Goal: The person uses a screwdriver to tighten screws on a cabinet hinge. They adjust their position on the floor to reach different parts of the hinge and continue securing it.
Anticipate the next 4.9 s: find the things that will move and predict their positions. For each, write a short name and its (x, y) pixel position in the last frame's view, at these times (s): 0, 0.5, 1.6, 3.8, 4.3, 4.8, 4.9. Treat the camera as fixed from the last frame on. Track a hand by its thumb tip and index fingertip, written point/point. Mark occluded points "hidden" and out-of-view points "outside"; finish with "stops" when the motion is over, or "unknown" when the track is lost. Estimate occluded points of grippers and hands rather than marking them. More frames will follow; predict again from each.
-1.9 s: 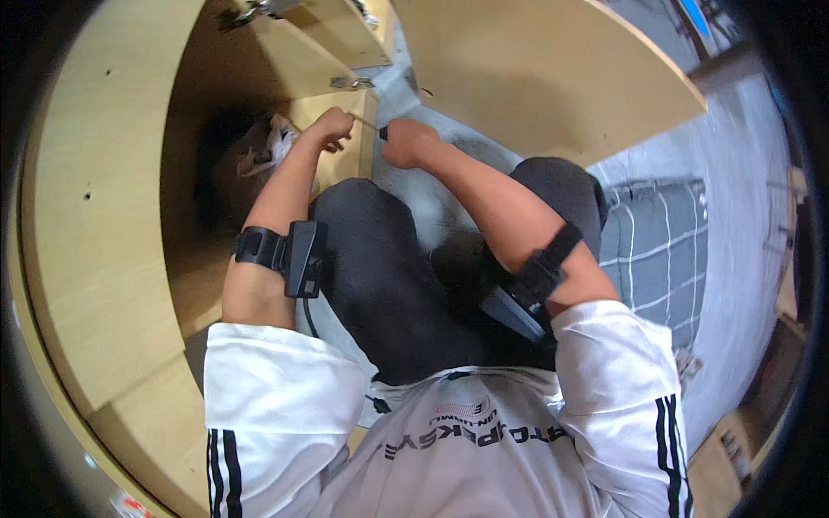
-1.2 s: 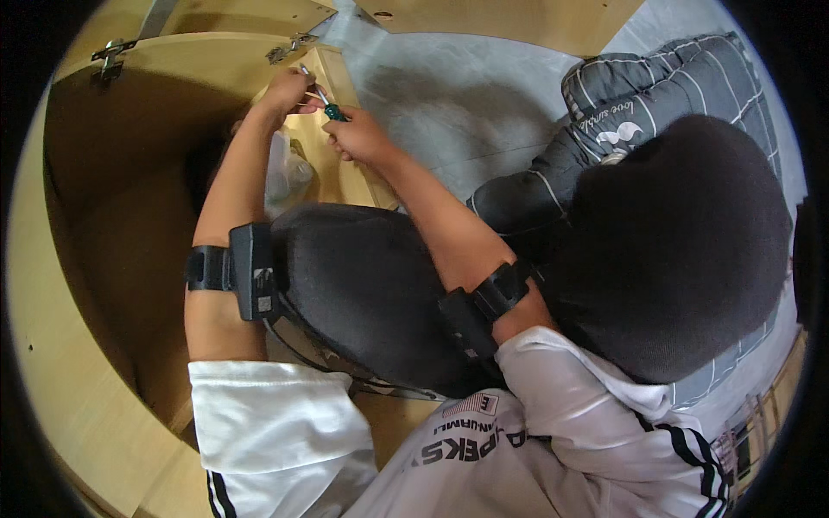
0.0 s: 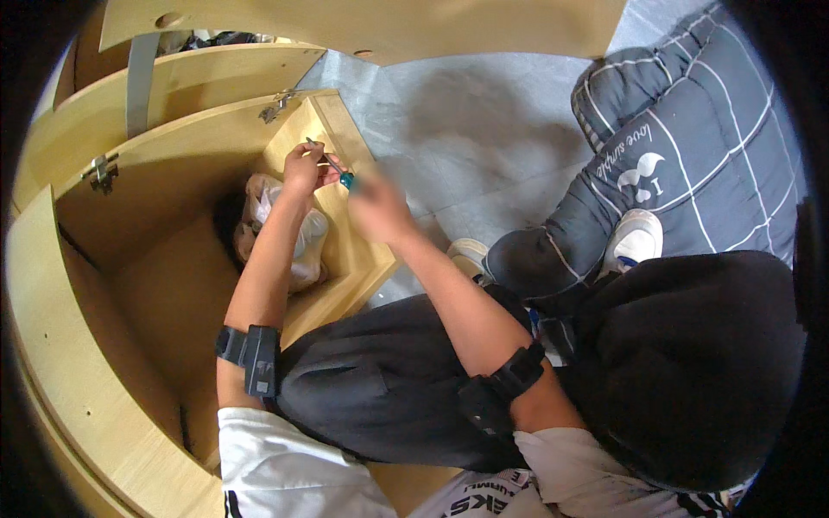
green-handled screwdriver: (346, 179) (346, 161) (401, 158) (188, 226) (407, 183) (464, 145) (479, 153)
small dark screw: (308, 140) (312, 125) (364, 125) hidden hidden (411, 117) (422, 120)
left hand: (320, 144)/(322, 149) (319, 127)/(326, 129) (368, 128)/(378, 130) (97, 219)/(132, 189) (334, 150)/(367, 145) (396, 111)/(426, 108) (406, 116)/(441, 115)
right hand: (355, 192)/(357, 187) (361, 180)/(360, 184) (400, 165)/(402, 154) unknown

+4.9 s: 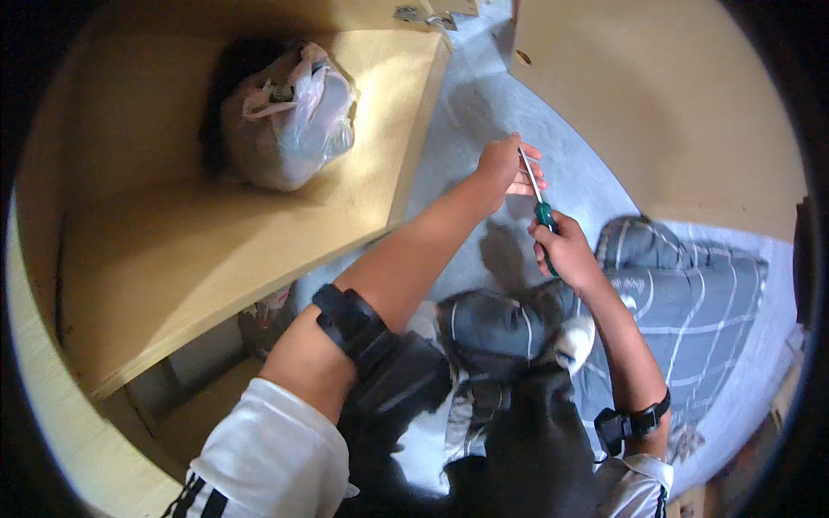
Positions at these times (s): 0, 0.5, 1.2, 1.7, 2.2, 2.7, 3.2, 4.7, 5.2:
green-handled screwdriver: (543, 211) (512, 167) (436, 146) (425, 124) (417, 105) (417, 88) (418, 88) (403, 72) (403, 72)
small dark screw: (519, 149) (472, 115) (427, 93) (408, 81) (410, 57) (409, 37) (409, 38) (391, 13) (391, 11)
left hand: (513, 135)/(535, 159) (470, 104)/(490, 123) (426, 86)/(436, 98) (407, 69)/(413, 82) (408, 53)/(416, 63) (409, 43)/(412, 47) (410, 46)/(412, 48) (385, 11)/(393, 16) (384, 12)/(383, 11)
right hand: (533, 228)/(534, 232) (516, 193)/(519, 203) (438, 156)/(435, 144) (435, 135)/(431, 123) (425, 117)/(424, 105) (424, 101)/(425, 86) (425, 101)/(428, 87) (422, 87)/(428, 75) (424, 89)/(428, 75)

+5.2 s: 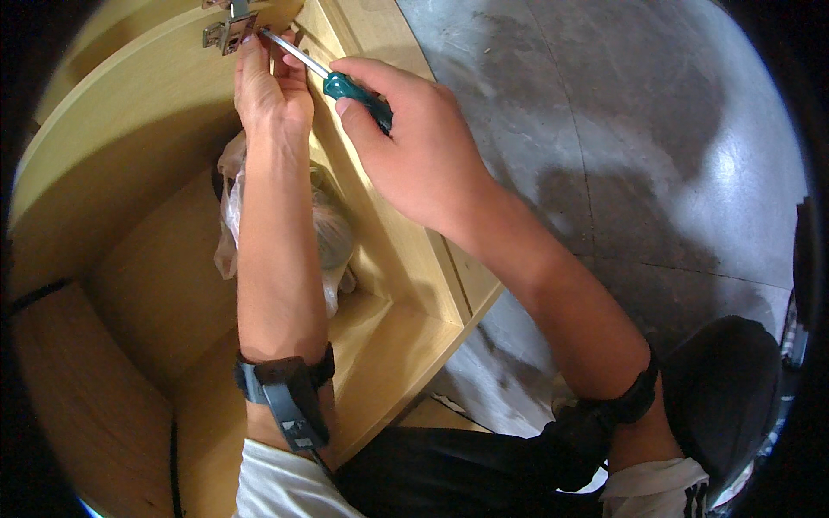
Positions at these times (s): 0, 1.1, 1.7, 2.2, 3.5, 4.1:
green-handled screwdriver: (335, 84) (326, 76) (326, 76) (309, 83) (359, 47) (386, 85)
left hand: (251, 41)/(254, 39) (245, 39)/(258, 28) (247, 36)/(261, 25) (246, 37)/(266, 24) outside (315, 28)/(325, 20)
right hand: (350, 102)/(345, 71) (342, 92)/(339, 58) (341, 98)/(335, 70) (318, 109)/(314, 67) (354, 126)/(380, 137) (602, 236)/(604, 158)

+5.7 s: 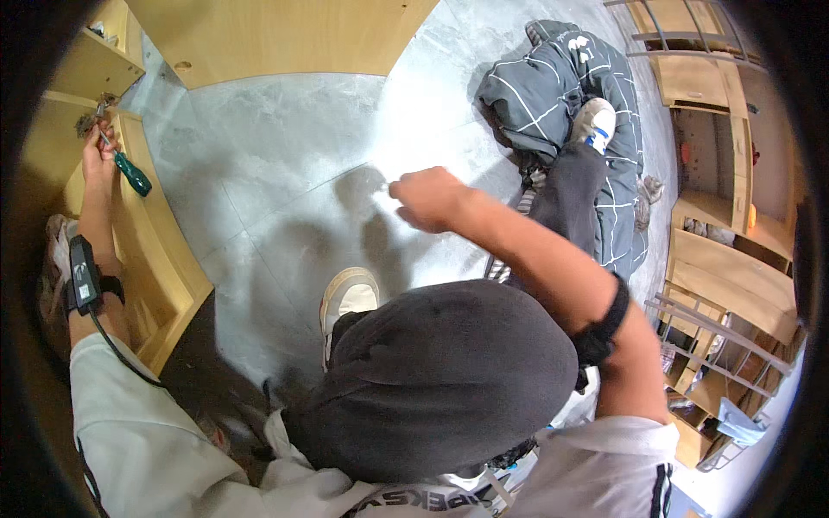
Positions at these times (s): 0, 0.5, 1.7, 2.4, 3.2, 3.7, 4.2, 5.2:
green-handled screwdriver: (123, 163) (122, 165) (117, 183) (127, 171) (119, 189) (109, 193) (109, 187) (103, 192)
left hand: (97, 126)/(103, 122) (94, 128)/(101, 123) (100, 138)/(102, 136) (100, 134)/(101, 131) (98, 141)/(99, 140) (94, 146)/(95, 145) stops
right hand: (406, 213)/(404, 198) (619, 212)/(614, 200) (156, 98)/(156, 91) (147, 58)/(155, 44) (156, 193)/(159, 210) (119, 196)/(117, 214) (111, 203)/(119, 202) (105, 204)/(110, 205)

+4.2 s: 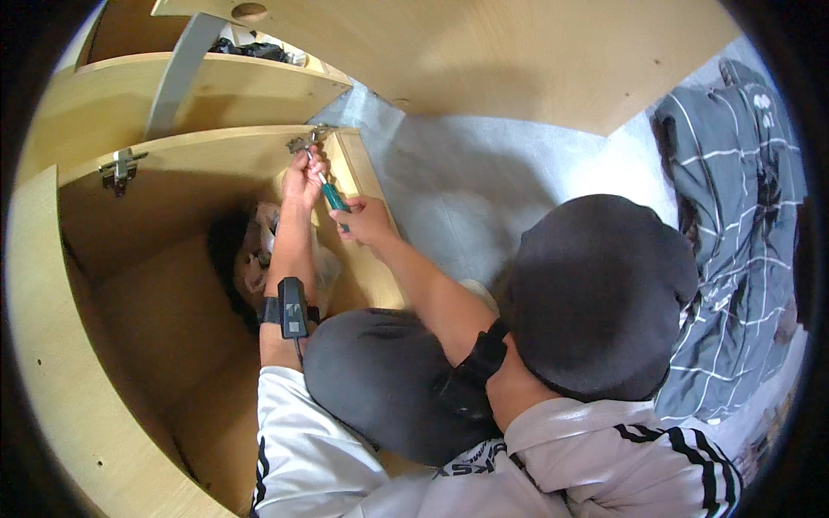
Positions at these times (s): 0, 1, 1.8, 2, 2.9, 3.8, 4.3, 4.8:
green-handled screwdriver: (329, 192) (322, 194) (340, 197) (347, 198) (348, 192) (358, 177) stops
left hand: (303, 152)/(306, 148) (303, 152)/(308, 144) (312, 143)/(317, 144) (314, 140)/(315, 147) (307, 145)/(316, 147) (317, 140)/(326, 144) (316, 140)/(322, 145) (314, 144)/(320, 148)
right hand: (333, 212)/(341, 208) (326, 212)/(331, 208) (352, 209)/(348, 212) (363, 208)/(356, 216) (360, 198)/(360, 209) (366, 186)/(365, 193) (371, 182)/(376, 181) (369, 185)/(374, 179)

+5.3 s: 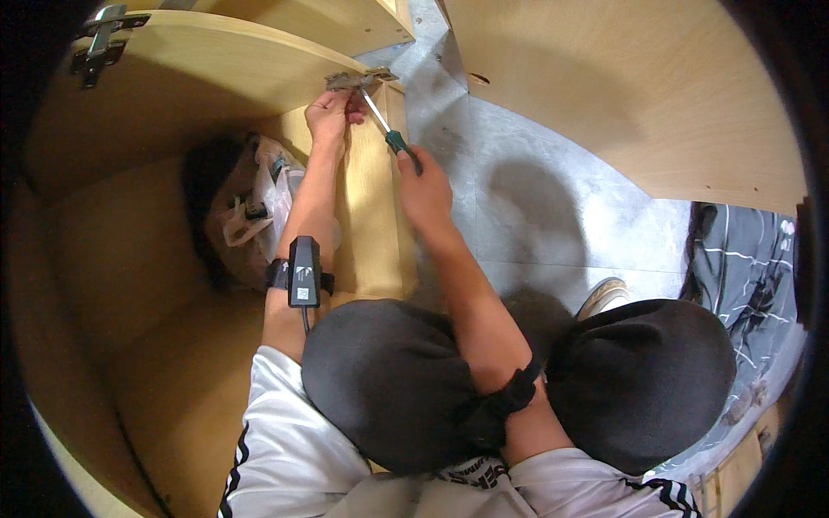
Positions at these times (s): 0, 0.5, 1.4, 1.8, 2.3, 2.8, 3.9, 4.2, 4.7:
green-handled screwdriver: (394, 139) (391, 139) (374, 147) (348, 155) (354, 156) (355, 159) (389, 160) (427, 155) (417, 161)
right hand: (404, 154)/(408, 151) (402, 154)/(406, 150) (384, 161)/(374, 167) (355, 170)/(335, 178) (342, 179)/(357, 180) (351, 185)/(353, 180) (392, 183)/(399, 184) (433, 179)/(442, 176) (422, 183)/(428, 177)

